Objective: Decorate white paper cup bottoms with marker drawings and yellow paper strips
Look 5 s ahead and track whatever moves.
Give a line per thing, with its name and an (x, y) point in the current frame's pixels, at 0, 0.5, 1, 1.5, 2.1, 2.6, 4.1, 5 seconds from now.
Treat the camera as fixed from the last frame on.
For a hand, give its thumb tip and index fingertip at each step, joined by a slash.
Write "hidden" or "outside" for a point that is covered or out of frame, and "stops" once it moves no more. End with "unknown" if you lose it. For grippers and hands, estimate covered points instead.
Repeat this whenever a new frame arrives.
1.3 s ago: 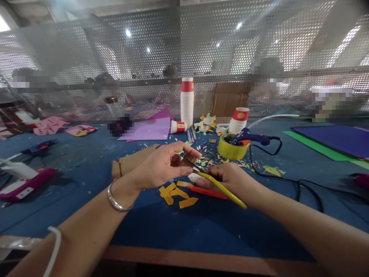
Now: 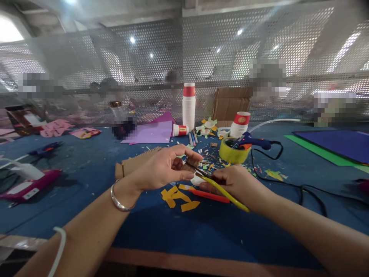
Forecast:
scissors with yellow and red handles: (216, 185) (218, 172) (223, 158) (222, 156) (229, 172) (230, 173) (230, 176) (227, 170)
small brown cardboard piece: (191, 164) (184, 154) (198, 161) (193, 158) (211, 200) (187, 159) hidden hidden
left hand: (197, 178)/(200, 161) (192, 159)/(188, 140) (205, 164)/(200, 156) (194, 154)/(189, 143) (212, 198)/(217, 197) (187, 154)/(185, 150) (174, 172)/(177, 174) (164, 197)/(168, 192)
right hand: (198, 186)/(227, 191) (202, 172)/(224, 180) (205, 164)/(213, 171) (208, 161)/(213, 167) (228, 172)/(243, 179) (233, 174)/(242, 178) (238, 178)/(247, 183) (210, 197)/(208, 200)

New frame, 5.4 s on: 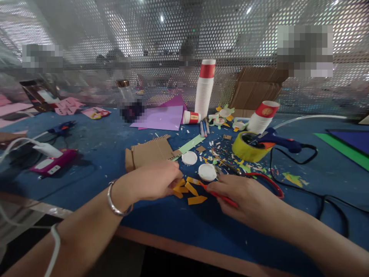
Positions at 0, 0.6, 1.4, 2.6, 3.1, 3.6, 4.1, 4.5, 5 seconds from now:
orange marker: (220, 196) (213, 213) (205, 217) (203, 211) (209, 189) (203, 197) (199, 194) (195, 206) (203, 188)
yellow paper strip: (197, 200) (197, 200) (196, 196) (186, 201) (187, 202) (188, 202) (190, 205) (191, 207) (193, 208)
yellow paper strip: (177, 192) (166, 190) (175, 191) (180, 199) (181, 202) (182, 202) (183, 203) (184, 204) (188, 205)
yellow paper strip: (191, 189) (191, 189) (183, 196) (183, 201) (184, 204) (184, 204) (186, 206) (187, 207) (190, 209)
left hand: (169, 192)/(168, 193) (173, 184)/(172, 182) (176, 196)/(182, 188) (176, 204)/(186, 191) (177, 208)/(183, 192) (177, 209)/(185, 193) (178, 209)/(183, 196) (177, 208)/(179, 201) (183, 214)/(189, 202)
right hand: (222, 196)/(207, 195) (220, 200)/(212, 205) (215, 212)/(210, 217) (215, 212)/(210, 214) (220, 195)/(216, 195) (216, 203)/(212, 203) (210, 200)/(206, 200) (209, 213)/(203, 212) (207, 200)/(209, 201)

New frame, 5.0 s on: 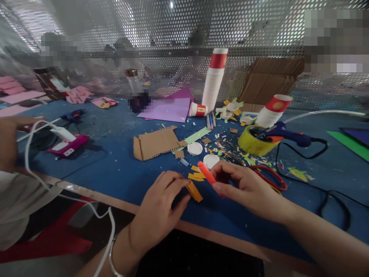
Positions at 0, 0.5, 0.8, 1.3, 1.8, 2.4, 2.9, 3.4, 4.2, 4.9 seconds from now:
orange marker: (207, 173) (225, 173) (215, 181) (210, 182) (209, 182) (211, 182) (213, 183) (212, 183) (211, 185) (217, 182)
yellow paper strip: (196, 192) (193, 188) stops
yellow paper strip: (194, 192) (188, 184) hidden hidden hidden hidden hidden hidden hidden (186, 182)
left hand: (187, 196)/(193, 185) (198, 211)/(203, 196) (197, 209)/(201, 193) (197, 209)/(201, 195) (196, 208)/(200, 194) (196, 209)/(201, 194) (196, 209)/(199, 196) (197, 208)/(199, 194) (198, 210)/(198, 197) (198, 210)/(203, 197)
right hand: (211, 183)/(212, 185) (211, 173)/(215, 176) (203, 180)/(206, 183) (199, 181)/(202, 184) (198, 181)/(201, 183) (200, 179)/(203, 183) (202, 181)/(204, 186) (201, 181)/(204, 186) (200, 181)/(201, 186) (206, 178)/(207, 184)

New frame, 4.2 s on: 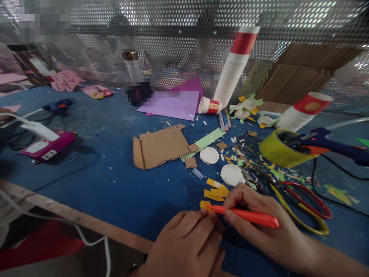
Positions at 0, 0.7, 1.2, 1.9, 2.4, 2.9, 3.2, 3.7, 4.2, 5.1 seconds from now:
orange marker: (244, 215) (254, 213) (248, 214) (243, 214) (244, 213) (246, 215) (246, 214) (244, 217) (251, 214) (241, 218)
yellow paper strip: (208, 205) (215, 212) (224, 218) stops
left hand: (226, 250)/(223, 228) (225, 250)/(231, 230) (227, 253)/(234, 229) (228, 250)/(234, 229) stops
right hand: (227, 207)/(229, 215) (235, 204)/(238, 212) (229, 206)/(231, 213) (225, 209)/(228, 215) (229, 206)/(233, 214) (228, 207)/(232, 216) (229, 206)/(232, 215) (227, 209)/(230, 216) (233, 208)/(232, 210) (225, 212)/(224, 213)

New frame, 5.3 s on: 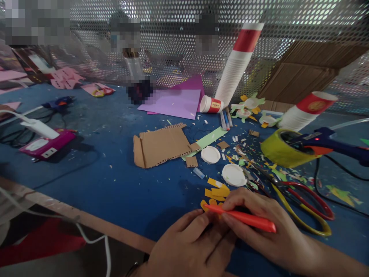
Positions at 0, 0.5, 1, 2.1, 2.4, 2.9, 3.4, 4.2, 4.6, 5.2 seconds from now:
orange marker: (242, 217) (239, 215) (242, 215) (241, 217) (243, 213) (241, 213) (246, 213) (241, 218) (247, 214) (274, 193)
left hand: (228, 249)/(237, 232) (228, 248)/(237, 231) (228, 249)/(237, 231) (230, 252)/(240, 233) (230, 250)/(238, 233) (229, 250)/(239, 233) (230, 252)/(239, 233) (229, 258)/(240, 237) (231, 262)/(239, 237) (239, 263)/(251, 244)
right hand: (226, 213)/(225, 214) (225, 212)/(223, 213) (228, 211)/(227, 214) (226, 212)/(226, 217) (228, 210)/(228, 214) (226, 208)/(226, 212) (231, 208)/(232, 214) (227, 214)/(225, 217) (232, 209)/(232, 214) (261, 190)/(257, 186)

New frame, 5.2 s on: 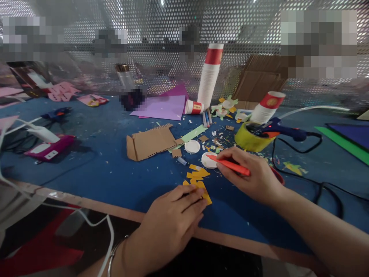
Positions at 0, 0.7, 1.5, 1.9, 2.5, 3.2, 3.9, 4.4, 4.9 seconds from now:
orange marker: (229, 165) (228, 172) (230, 171) (223, 173) stops
left hand: (204, 214)/(214, 202) (198, 121)/(202, 115) (199, 141)/(200, 143) (200, 147)/(196, 151) (199, 139)/(199, 143) (188, 136)/(187, 139) (178, 126)/(179, 129) (178, 151)/(178, 150) (183, 142)/(182, 140)
right hand: (221, 164)/(218, 161) (219, 170)/(211, 167) (233, 169)/(224, 166) (233, 170)/(222, 166) (228, 160)/(227, 166) (231, 152)/(229, 157) (246, 138)/(244, 145) (235, 148)/(234, 155) (252, 137)/(248, 141)

